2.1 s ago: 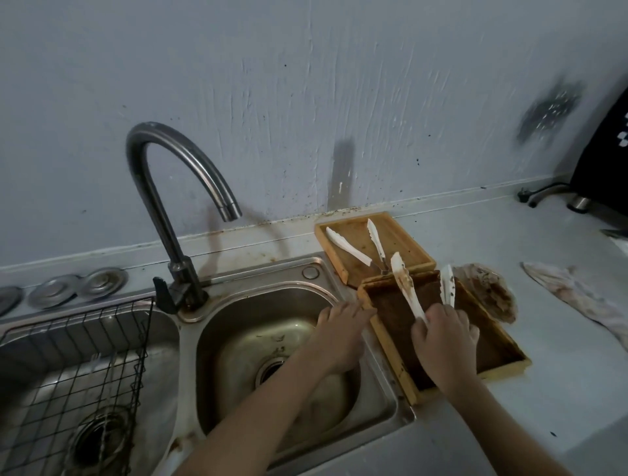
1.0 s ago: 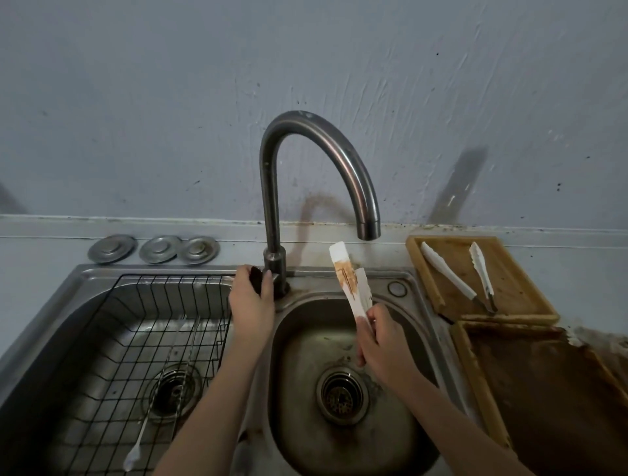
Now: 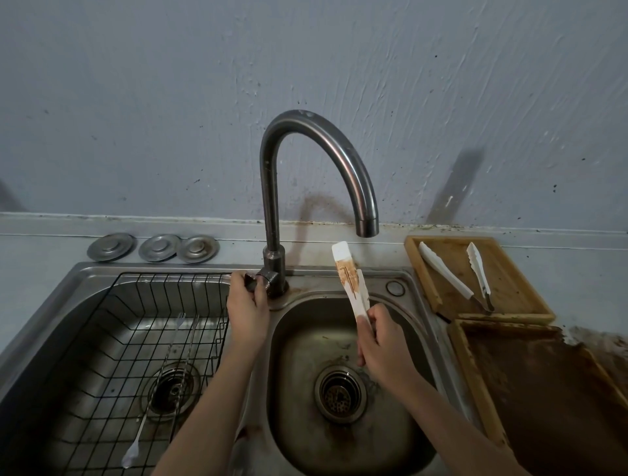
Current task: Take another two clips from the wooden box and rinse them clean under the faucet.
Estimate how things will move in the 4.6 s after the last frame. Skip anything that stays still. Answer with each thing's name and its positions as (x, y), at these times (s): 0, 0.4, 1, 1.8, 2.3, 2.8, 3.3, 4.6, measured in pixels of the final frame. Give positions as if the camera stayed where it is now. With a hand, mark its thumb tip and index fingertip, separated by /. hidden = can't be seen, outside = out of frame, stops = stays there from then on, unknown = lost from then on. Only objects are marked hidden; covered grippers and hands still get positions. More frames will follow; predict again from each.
white plastic tongs: (357, 297) (357, 298) (355, 297) (335, 298) (328, 299) (340, 296) (339, 326) (355, 335)
left hand: (260, 277)/(257, 282) (259, 278)/(256, 280) (259, 280)/(256, 279) (333, 312)/(349, 317) (330, 303)/(342, 309) (342, 304)/(352, 309) (353, 330)/(359, 336) (317, 314)/(327, 334)
right hand: (354, 318)/(355, 323) (355, 320)/(354, 324) (352, 320)/(353, 325) (330, 318)/(328, 321) (326, 340)/(319, 322) (348, 309)/(334, 325) (356, 335)/(358, 355) (377, 346)/(385, 364)

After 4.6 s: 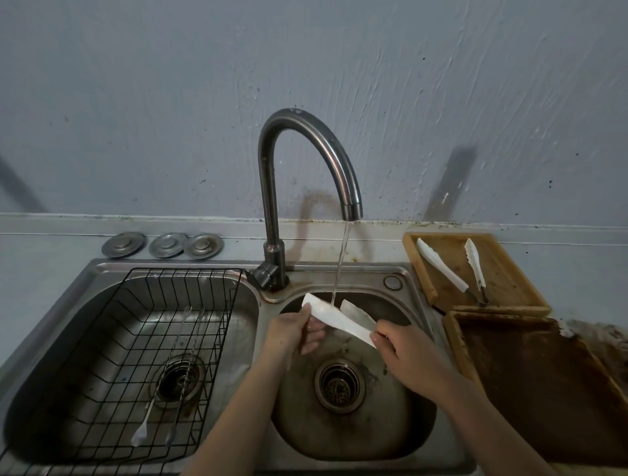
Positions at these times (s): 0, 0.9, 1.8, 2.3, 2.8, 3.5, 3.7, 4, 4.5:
white plastic tongs: (348, 322) (362, 315) (383, 310) (379, 308) (378, 306) (371, 318) (372, 323) (366, 325) (355, 302)
left hand: (314, 303)/(323, 321) (305, 296)/(321, 311) (331, 303)/(340, 298) (336, 314)/(339, 303) (323, 288)/(343, 282) (340, 315)/(326, 292) (336, 315)/(333, 293) (321, 289)/(314, 281) (344, 331)/(362, 306)
right hand: (369, 332)/(376, 348) (365, 333)/(365, 327) (401, 306)/(402, 315) (399, 309)/(399, 309) (395, 324)/(395, 318) (383, 335)/(380, 328) (385, 342)/(381, 337) (383, 341)/(375, 333) (352, 322)/(343, 301)

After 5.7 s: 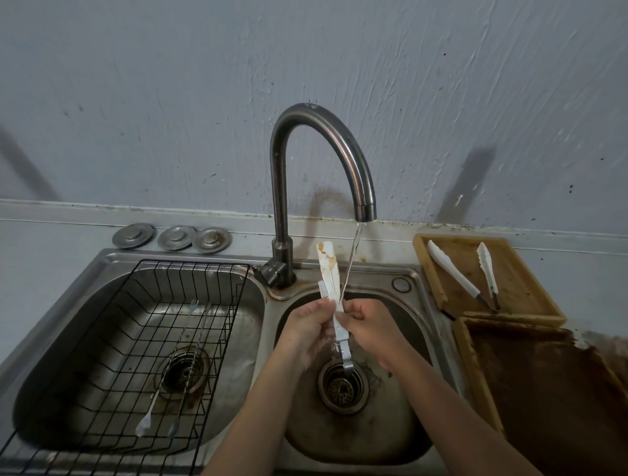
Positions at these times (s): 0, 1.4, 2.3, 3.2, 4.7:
white plastic tongs: (334, 299) (372, 346) (370, 303) (368, 335) (360, 327)
left hand: (333, 304)/(343, 306) (333, 315)/(345, 333) (335, 285)/(344, 292) (333, 287)/(338, 291) (332, 280)/(331, 274)
right hand: (334, 315)/(329, 310) (389, 358)/(400, 367) (377, 330)/(378, 327) (392, 326)/(394, 359) (372, 333)/(361, 364)

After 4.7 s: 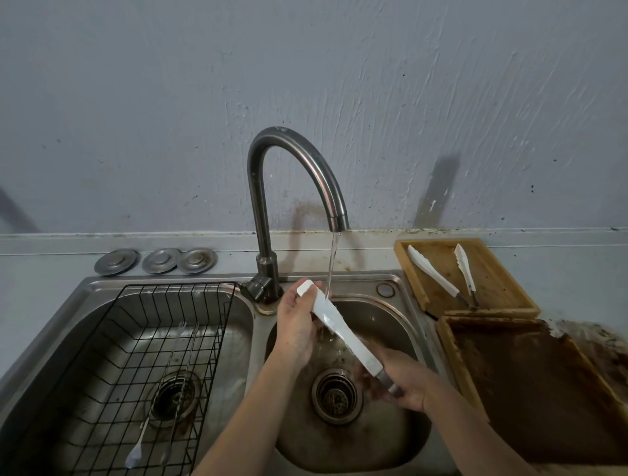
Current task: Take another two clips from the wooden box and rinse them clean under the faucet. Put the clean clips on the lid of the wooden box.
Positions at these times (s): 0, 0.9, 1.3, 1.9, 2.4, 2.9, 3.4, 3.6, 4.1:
white plastic tongs: (345, 334) (341, 323) (323, 308) (332, 340) (327, 317) (365, 289) (356, 405) (398, 309) (465, 262)
dark faucet lever handle: (247, 292) (247, 292) (247, 292) (247, 292) (248, 283) (251, 274) (246, 278) (242, 292) (242, 292)
left hand: (316, 290)/(315, 285) (302, 293)/(312, 292) (313, 331)/(321, 322) (285, 306)/(282, 296) (257, 288)/(247, 279) (251, 283)/(252, 279) (276, 297)/(244, 278) (334, 304)/(296, 282) (417, 293)/(431, 271)
right hand: (357, 339)/(349, 370) (359, 309)/(357, 317) (308, 253)/(318, 278) (318, 323)/(339, 360) (338, 309)/(319, 344) (377, 296)/(363, 314) (360, 389)/(376, 400) (399, 317)/(412, 330) (457, 270)/(482, 259)

